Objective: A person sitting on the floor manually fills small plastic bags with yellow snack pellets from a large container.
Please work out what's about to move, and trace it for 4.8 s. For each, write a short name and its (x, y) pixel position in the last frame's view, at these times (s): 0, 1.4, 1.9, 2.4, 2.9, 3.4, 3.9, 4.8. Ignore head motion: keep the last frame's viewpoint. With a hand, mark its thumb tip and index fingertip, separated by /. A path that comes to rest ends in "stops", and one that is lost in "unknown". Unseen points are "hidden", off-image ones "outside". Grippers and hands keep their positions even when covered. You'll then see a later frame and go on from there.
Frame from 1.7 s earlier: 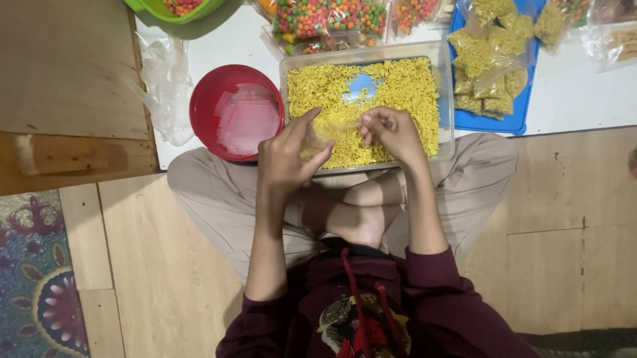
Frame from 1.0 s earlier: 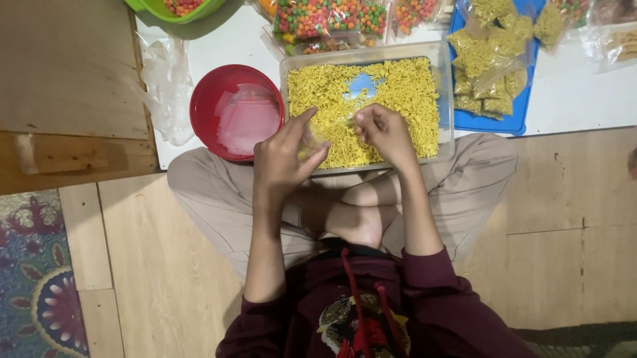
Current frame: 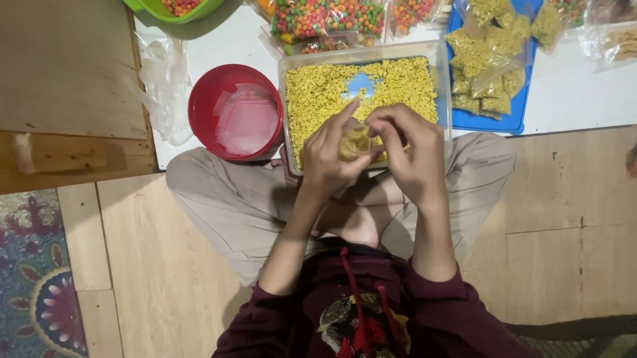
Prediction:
clear plastic spoon: (364, 132) (355, 120) (370, 128) (346, 145) (354, 120) (354, 111) (369, 117) (352, 148)
small clear zip bag: (353, 144) (316, 152) (348, 145) (333, 144) (335, 133) (295, 139) (325, 146) (340, 139)
left hand: (377, 140)/(355, 94) (334, 154)/(316, 118) (373, 156)/(346, 112) (366, 146)/(323, 101) (350, 138)/(333, 112) (329, 126)/(307, 110) (341, 149)/(324, 135) (367, 139)/(347, 124)
right hand: (375, 118)/(367, 120) (388, 100)/(375, 105) (406, 98)/(394, 105) (352, 147)/(347, 148) (378, 117)/(366, 115) (369, 102)/(363, 104) (405, 95)/(393, 100) (362, 144)/(359, 145)

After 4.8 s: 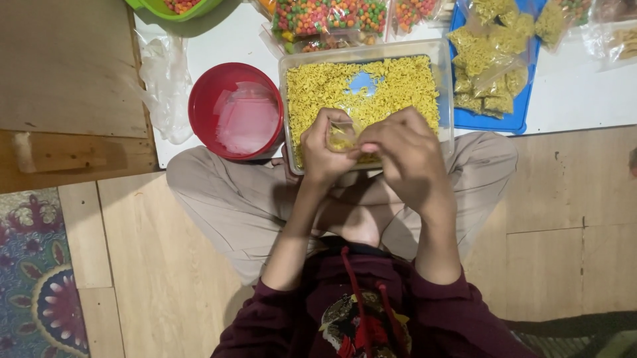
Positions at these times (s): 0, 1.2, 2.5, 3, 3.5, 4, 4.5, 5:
clear plastic spoon: (353, 147) (359, 110) (366, 140) hidden hidden hidden hidden (364, 139)
small clear zip bag: (340, 138) (298, 160) (345, 133) (353, 127) (357, 129) (357, 133) (353, 136) (504, 37)
left hand: (368, 138)/(348, 123) (276, 139)/(294, 130) (345, 120)/(341, 113) (342, 124)/(344, 117) (342, 123)/(343, 118) (349, 128)/(349, 125) (340, 125)/(345, 123) (329, 117)/(327, 101)
right hand: (363, 144)/(360, 144) (387, 96)/(376, 98) (374, 148)/(371, 135) (367, 114)/(363, 109) (371, 111)/(369, 108) (359, 132)/(361, 121) (362, 126)/(363, 124) (487, 94)/(482, 92)

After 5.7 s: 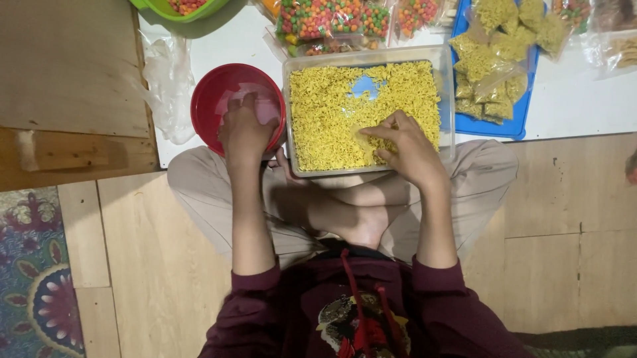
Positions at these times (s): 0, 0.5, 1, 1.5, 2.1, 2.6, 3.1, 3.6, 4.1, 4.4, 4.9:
clear plastic spoon: (365, 143) (375, 118) (392, 116) hidden hidden hidden (372, 120) hidden hidden hidden (345, 135)
small clear zip bag: (249, 101) (246, 101) (315, 108) (357, 124) (359, 140) (346, 132) (332, 138) (353, 147) (349, 149) (348, 146) (340, 148)
left hand: (276, 122)/(255, 99) (256, 112)/(238, 83) (287, 114)/(266, 86) (374, 143)/(341, 90) (358, 134)/(346, 102) (370, 142)/(341, 96) (359, 137)/(328, 103) (367, 145)/(356, 117) (362, 137)/(349, 126) (354, 137)/(344, 122) (357, 140)/(343, 112)
right hand: (383, 152)/(366, 135) (382, 120)/(379, 115) (417, 106)/(400, 103) (374, 129)/(378, 124) (368, 128)/(372, 110) (355, 136)/(352, 130) (384, 121)/(369, 107) (364, 143)/(365, 141) (357, 139)/(355, 139) (357, 139)/(364, 127) (357, 156)/(349, 153)

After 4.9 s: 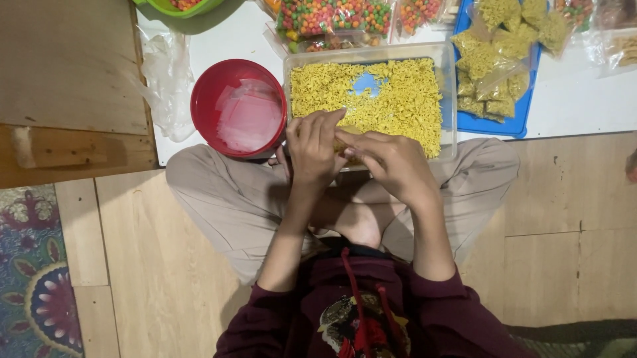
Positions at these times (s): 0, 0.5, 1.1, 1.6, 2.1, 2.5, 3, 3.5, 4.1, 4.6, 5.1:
clear plastic spoon: (345, 133) (402, 130) (408, 138) (345, 135) (356, 120) (393, 96) (348, 124) (369, 122) (375, 132) (352, 131) (364, 125)
small clear zip bag: (340, 146) (319, 135) (318, 137) (306, 139) (292, 140) (312, 140) (312, 137) (325, 138) (369, 141) (341, 134) (308, 128)
left hand: (358, 138)/(343, 110) (339, 128)/(324, 114) (337, 126)/(325, 114) (326, 127)/(312, 117) (314, 127)/(298, 117) (335, 135)/(318, 115) (329, 138)/(315, 106) (336, 149)/(326, 113) (381, 155)/(377, 116) (362, 143)/(346, 110) (336, 123)/(316, 108)
right hand: (357, 154)/(349, 151) (412, 102)/(407, 114) (432, 138)/(415, 138) (357, 144)/(353, 133) (373, 122)/(372, 111) (421, 108)/(415, 97) (367, 123)/(359, 124) (395, 114)/(388, 120) (376, 136)/(377, 132) (373, 138)/(363, 132) (389, 116)/(387, 119)

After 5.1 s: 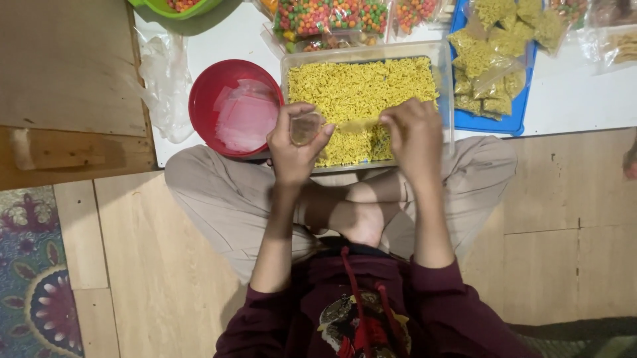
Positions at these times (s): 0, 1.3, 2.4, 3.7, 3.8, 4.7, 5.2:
clear plastic spoon: (362, 124) (365, 139) (358, 116) (376, 124) (387, 121) (365, 129) (372, 119)
small clear zip bag: (306, 128) (361, 147) (327, 133) (339, 140) (342, 140) (353, 134) (345, 134)
left hand: (334, 123)/(313, 108) (378, 158)/(360, 109) (346, 129)/(322, 98) (357, 151)/(342, 122) (359, 150)/(344, 121) (370, 143)/(354, 108) (360, 134)/(341, 104)
right hand: (387, 115)/(384, 118) (371, 133)/(370, 133) (388, 113)/(388, 114) (406, 108)/(396, 117) (418, 105)/(410, 115) (376, 116)/(375, 123) (354, 136)/(349, 125)

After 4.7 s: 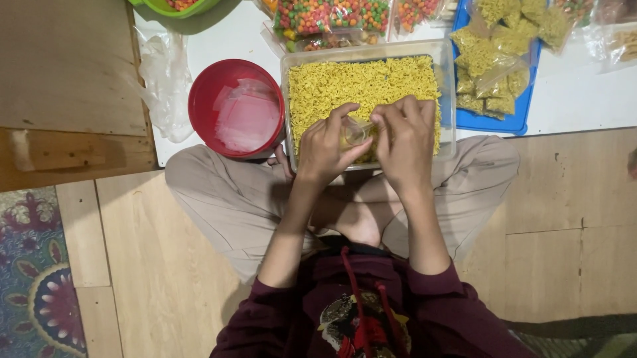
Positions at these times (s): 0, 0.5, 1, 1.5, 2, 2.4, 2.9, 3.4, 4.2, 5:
clear plastic spoon: (365, 128) (372, 118) (379, 107) (341, 126) (353, 128) (384, 122) (353, 137) (349, 132) (344, 127) (385, 123)
small clear zip bag: (353, 133) (345, 133) (311, 129) (302, 133) (305, 145) (336, 139) (345, 144) (336, 143) (297, 134) (337, 140)
left hand: (370, 142)/(354, 106) (360, 133)/(340, 103) (334, 122)/(317, 107) (321, 123)/(315, 111) (338, 140)/(320, 126) (351, 154)/(335, 121) (361, 146)/(343, 111) (359, 139)/(343, 109) (318, 121)/(290, 101) (352, 137)/(338, 108)
right hand: (376, 115)/(375, 122) (354, 136)/(349, 125) (397, 110)/(399, 108) (354, 129)/(350, 128) (379, 117)/(371, 121) (414, 109)/(405, 114) (359, 128)/(354, 132) (346, 142)/(344, 145) (358, 123)/(354, 127) (425, 104)/(418, 108)

